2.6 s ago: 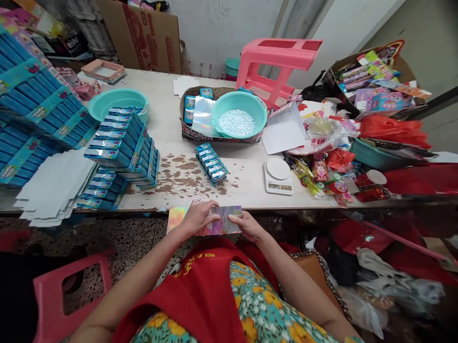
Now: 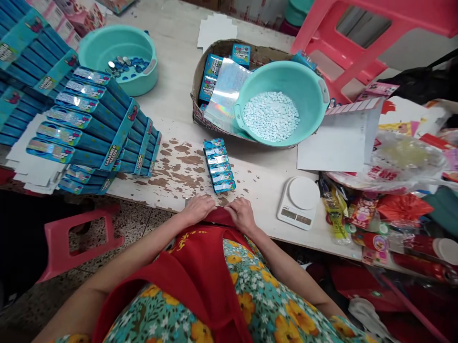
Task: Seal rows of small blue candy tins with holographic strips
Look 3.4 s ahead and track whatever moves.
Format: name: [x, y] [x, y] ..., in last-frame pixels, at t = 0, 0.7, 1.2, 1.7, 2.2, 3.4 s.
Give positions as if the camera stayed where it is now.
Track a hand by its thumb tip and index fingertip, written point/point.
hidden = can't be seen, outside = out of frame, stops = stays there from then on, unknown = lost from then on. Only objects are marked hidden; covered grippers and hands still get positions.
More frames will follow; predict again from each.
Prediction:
holographic sticker sheet: [217, 213] [207, 213] [215, 213] [222, 211] [222, 208] [223, 205]
left hand: [216, 208]/[212, 209] [193, 204]/[186, 210] [210, 209]/[210, 204] [231, 204]/[231, 202] [245, 204]/[245, 201] [253, 193]/[257, 194]
right hand: [225, 208]/[225, 209] [224, 205]/[225, 208] [222, 207]/[223, 210] [243, 204]/[241, 204] [247, 205]/[248, 199] [261, 202]/[262, 205]

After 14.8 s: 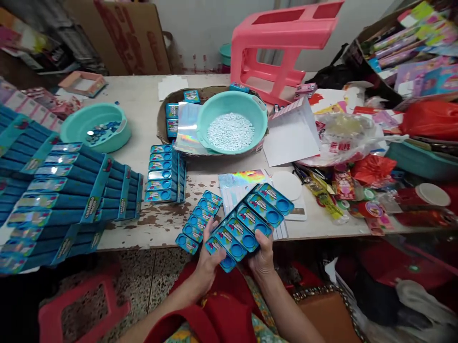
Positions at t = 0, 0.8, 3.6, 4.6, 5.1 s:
holographic sticker sheet: [247, 191] [247, 191] hidden [210, 242] [219, 239]
pack of blue candy tins: [249, 226] [197, 250] hidden [213, 191] [213, 174]
left hand: [220, 248]/[216, 222] [217, 210]/[226, 204] unknown

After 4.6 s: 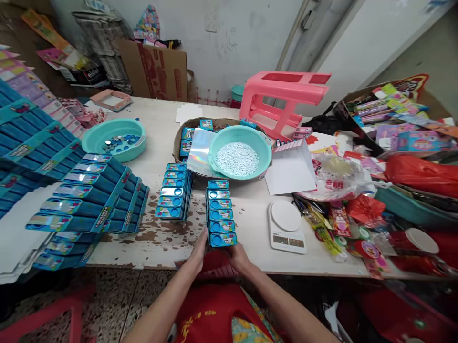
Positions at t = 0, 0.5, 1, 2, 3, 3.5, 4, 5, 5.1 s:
holographic sticker sheet: [215, 266] [225, 264] [231, 284] [228, 253] [230, 251] [244, 243] [244, 243] [228, 248] [228, 251]
pack of blue candy tins: [220, 212] [222, 196] stops
holographic strip: hidden hidden hidden hidden [245, 245] [237, 235] [228, 221] stops
left hand: [207, 227]/[215, 226] [214, 220]/[219, 222] [220, 269]/[222, 269] [236, 238]/[238, 243] [237, 238]/[237, 242] [239, 239]/[238, 245] [219, 223]/[219, 223] [234, 244]/[233, 249] [233, 242]/[233, 249]
right hand: [222, 251]/[217, 248] [225, 237]/[225, 237] [248, 263]/[248, 259] [245, 247]/[238, 239] [251, 252]/[252, 254] [245, 232]/[246, 234] [233, 218]/[234, 220] [245, 245]/[240, 240] [243, 247]/[237, 241]

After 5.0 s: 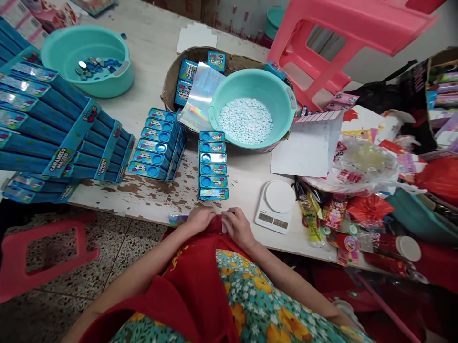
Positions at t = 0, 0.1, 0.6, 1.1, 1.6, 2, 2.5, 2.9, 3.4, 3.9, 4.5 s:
holographic strip: hidden hidden hidden [221, 214] [220, 210] [211, 178] stops
holographic strip: hidden hidden hidden hidden hidden hidden hidden hidden [217, 217] [216, 209] [208, 167]
left hand: [215, 214]/[214, 218] [215, 212]/[214, 217] [214, 212]/[214, 216] [213, 208]/[213, 212] [215, 212]/[213, 220] [200, 178]/[200, 178] [191, 190]/[189, 190] [207, 214]/[205, 219] [206, 211]/[205, 215] [212, 213]/[212, 220] [200, 167]/[200, 164]
right hand: [226, 218]/[222, 213] [224, 219]/[219, 212] [220, 221]/[215, 211] [221, 226]/[222, 226] [226, 207]/[229, 210] [216, 178]/[218, 180] [235, 181]/[239, 177] [215, 222]/[211, 212] [216, 225]/[216, 227] [220, 208]/[224, 210] [218, 167]/[220, 169]

